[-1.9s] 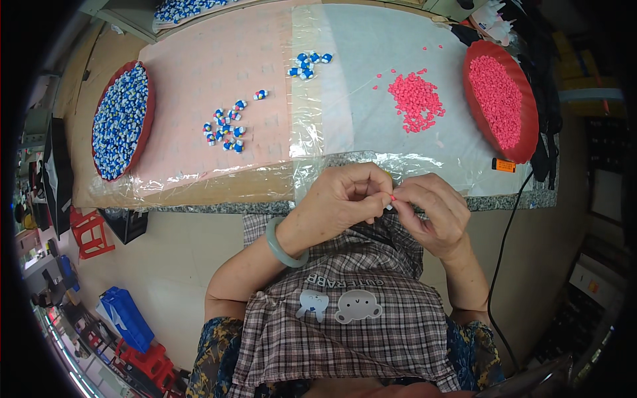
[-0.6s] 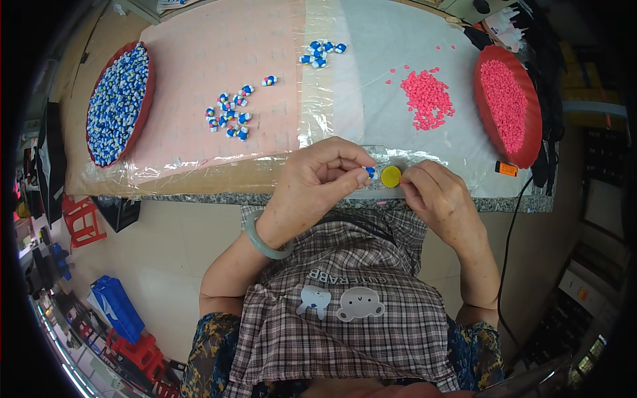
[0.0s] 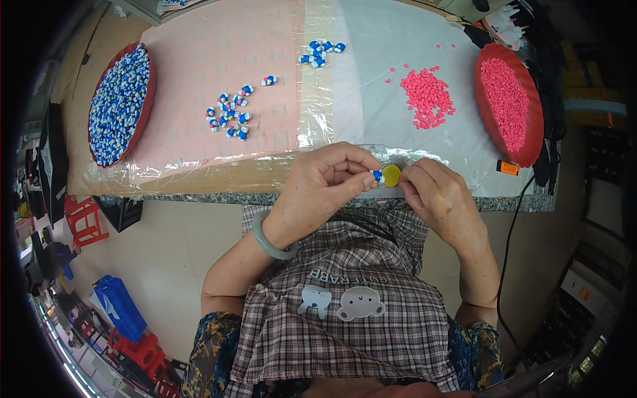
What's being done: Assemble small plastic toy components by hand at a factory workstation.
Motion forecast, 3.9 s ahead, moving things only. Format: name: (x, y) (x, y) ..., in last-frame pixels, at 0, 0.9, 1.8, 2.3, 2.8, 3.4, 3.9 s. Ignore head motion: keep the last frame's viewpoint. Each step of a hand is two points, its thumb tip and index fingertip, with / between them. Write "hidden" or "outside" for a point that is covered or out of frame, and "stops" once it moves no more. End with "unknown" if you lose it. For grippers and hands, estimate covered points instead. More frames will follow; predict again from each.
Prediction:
blue and white toy figure: (377, 176) (388, 180) (325, 141) (289, 120) hidden hidden (263, 107)
blue and white toy figure: (305, 59) (305, 59) (305, 59) (305, 59) (305, 59) (306, 56) (374, 177)
left hand: (370, 178)/(377, 164) (377, 183)/(385, 172) (382, 192)/(396, 185) (278, 125)/(283, 116) (271, 101)/(279, 82) (302, 62)/(312, 47) (364, 182)/(376, 170)
right hand: (408, 184)/(411, 177) (399, 183)/(402, 177) (400, 189)/(411, 178) (435, 154)/(439, 146) (425, 135)/(427, 129) (429, 149)/(426, 137) (431, 146)/(433, 143)

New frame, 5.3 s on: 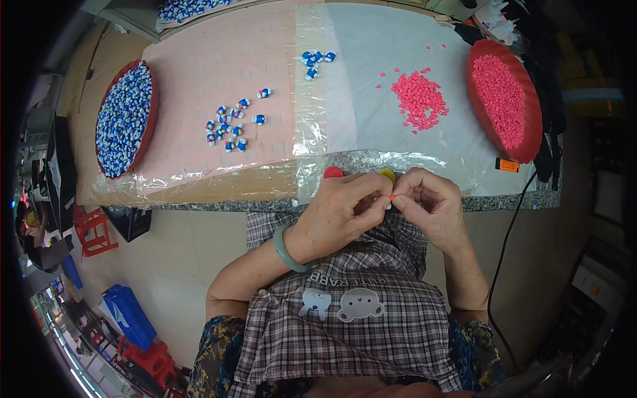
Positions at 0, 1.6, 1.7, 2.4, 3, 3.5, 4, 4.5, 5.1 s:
blue and white toy figure: (388, 205) (375, 179) (375, 180) (380, 179) (378, 180) (235, 129) (236, 124) stops
blue and white toy figure: (312, 74) (312, 74) (312, 74) (312, 74) (312, 74) (312, 74) (313, 73) (349, 118) (382, 178)
tiny pink plastic piece: (392, 198) (403, 184) (402, 186) (387, 178) hidden hidden hidden hidden hidden
tiny pink plastic piece: hidden hidden hidden hidden hidden hidden hidden (427, 148) (400, 178)
left hand: (383, 203)/(383, 196) (367, 184)/(375, 168) (368, 184)/(376, 168) (376, 185)/(381, 170) (369, 184)/(376, 172) (245, 119)/(248, 106) (314, 80)/(313, 70) (343, 125)/(358, 109) (393, 182)/(393, 176)
right hand: (393, 199)/(395, 194) (402, 185)/(406, 187) (403, 185)/(406, 187) (389, 178)/(388, 181) (384, 180)/(386, 178) (422, 136)/(417, 127) (425, 138)/(423, 133) (430, 148)/(427, 146) (405, 178)/(412, 164)

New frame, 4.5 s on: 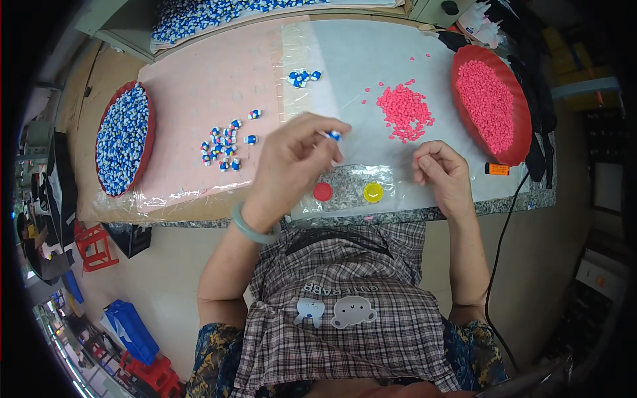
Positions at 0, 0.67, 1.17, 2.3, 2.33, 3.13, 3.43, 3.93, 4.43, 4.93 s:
blue and white toy figure: (334, 135) (369, 191) (363, 192) (351, 174) (351, 174) (353, 183) (359, 186) (366, 187) (368, 188) (359, 183)
tiny pink plastic piece: (415, 159) (387, 190) (383, 193) hidden hidden hidden (390, 195) (375, 190) (374, 187) (363, 183)
left hand: (330, 142)/(343, 126) (381, 194)/(381, 189) (377, 195)/(375, 192) (348, 179)/(362, 163) (347, 179)/(361, 162) (352, 191)/(357, 168) (355, 192)/(363, 173) (364, 195)/(365, 178) (365, 197)/(367, 182) (354, 189)/(356, 178)
right hand: (418, 159)/(415, 157) (393, 189)/(398, 176) (387, 193)/(388, 186) (388, 195)/(391, 197) (387, 196)/(390, 198) (386, 193)/(391, 196) (391, 194)/(394, 197) (377, 189)/(378, 191) stops

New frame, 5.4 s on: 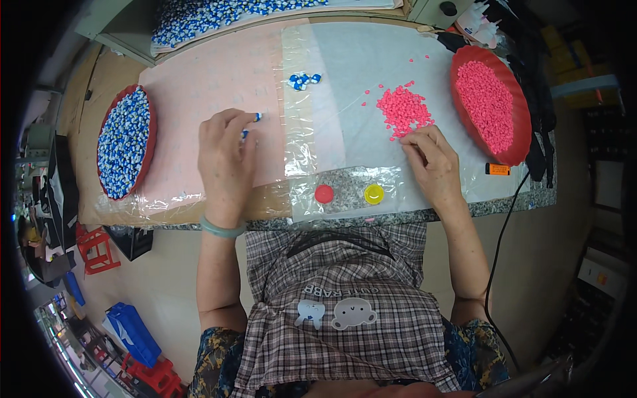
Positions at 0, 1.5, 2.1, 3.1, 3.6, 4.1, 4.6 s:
blue and white toy figure: (316, 79) (375, 185) (378, 184) (348, 178) (355, 187) (358, 190) (365, 191)
tiny pink plastic piece: hidden (405, 182) (396, 182) hidden hidden (391, 196) (374, 190)
left hand: (250, 133)/(250, 120) (379, 189)/(386, 179) (389, 186)/(387, 180) (350, 184)/(356, 170) (351, 193)/(356, 178) (355, 196)/(361, 179) (358, 198)/(364, 182)
right hand: (409, 144)/(409, 137) (407, 180)/(404, 175) (397, 184)/(399, 177) (389, 198)/(393, 201) (392, 200)/(395, 202) (393, 199)/(396, 201) (375, 192)/(378, 193)

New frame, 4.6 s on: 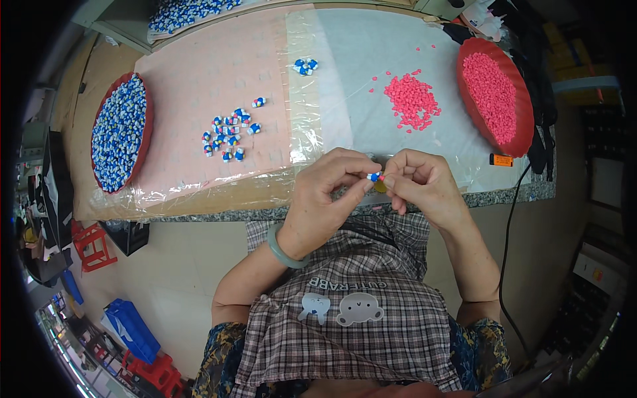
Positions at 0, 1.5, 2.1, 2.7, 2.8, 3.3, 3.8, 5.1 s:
blue and white toy figure: (374, 177) hidden hidden (243, 125) stops
blue and white toy figure: (305, 70) (305, 70) (327, 94) (354, 125) (373, 144) (391, 180) (380, 179) (367, 178)
tiny pink plastic piece: hidden hidden hidden hidden (411, 147) (405, 162) (397, 179) hidden
left hand: (366, 184)/(372, 168) (273, 93)/(279, 76) (305, 77)/(309, 69) (355, 130)/(362, 118) (373, 153)/(378, 141) (400, 183)/(398, 175) (391, 183)/(387, 178) (360, 183)/(363, 168)
right hand: (383, 179)/(386, 180) (417, 136)/(417, 130) (416, 143)/(418, 138) (418, 147)/(420, 144) (413, 151)/(417, 148) (409, 178)/(414, 167) (396, 179)/(399, 175) (394, 185)/(398, 190)

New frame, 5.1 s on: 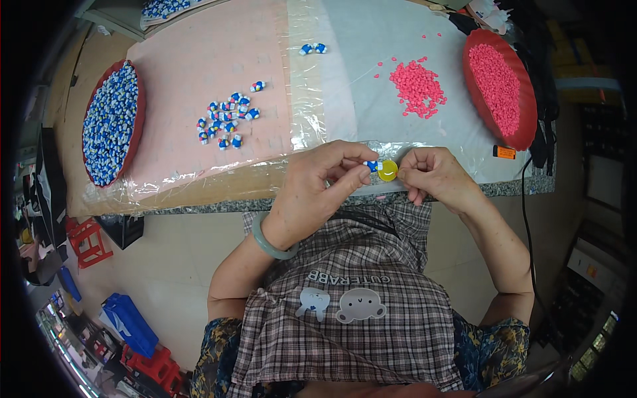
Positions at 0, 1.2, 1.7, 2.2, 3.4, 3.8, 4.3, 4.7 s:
blue and white toy figure: (373, 166) (386, 170) (387, 169) (263, 120) (230, 114) (228, 118) (243, 116) (257, 115)
black cable: (527, 227) (527, 227) (527, 227) (527, 227) (547, 242) (521, 215) (539, 226) (518, 217)
left hand: (365, 172)/(368, 156) (378, 176)/(383, 160) (377, 172)/(384, 161) (260, 128)/(259, 113) (227, 119)/(229, 105) (224, 121)/(227, 110) (237, 120)/(239, 108) (249, 119)/(252, 107)
right hand: (398, 175)/(402, 180) (394, 172)/(396, 173) (389, 168)/(392, 167) (509, 160)/(511, 148) (559, 178)/(561, 179) (524, 208)/(526, 207) (543, 220)/(545, 218) (537, 181)/(548, 170)

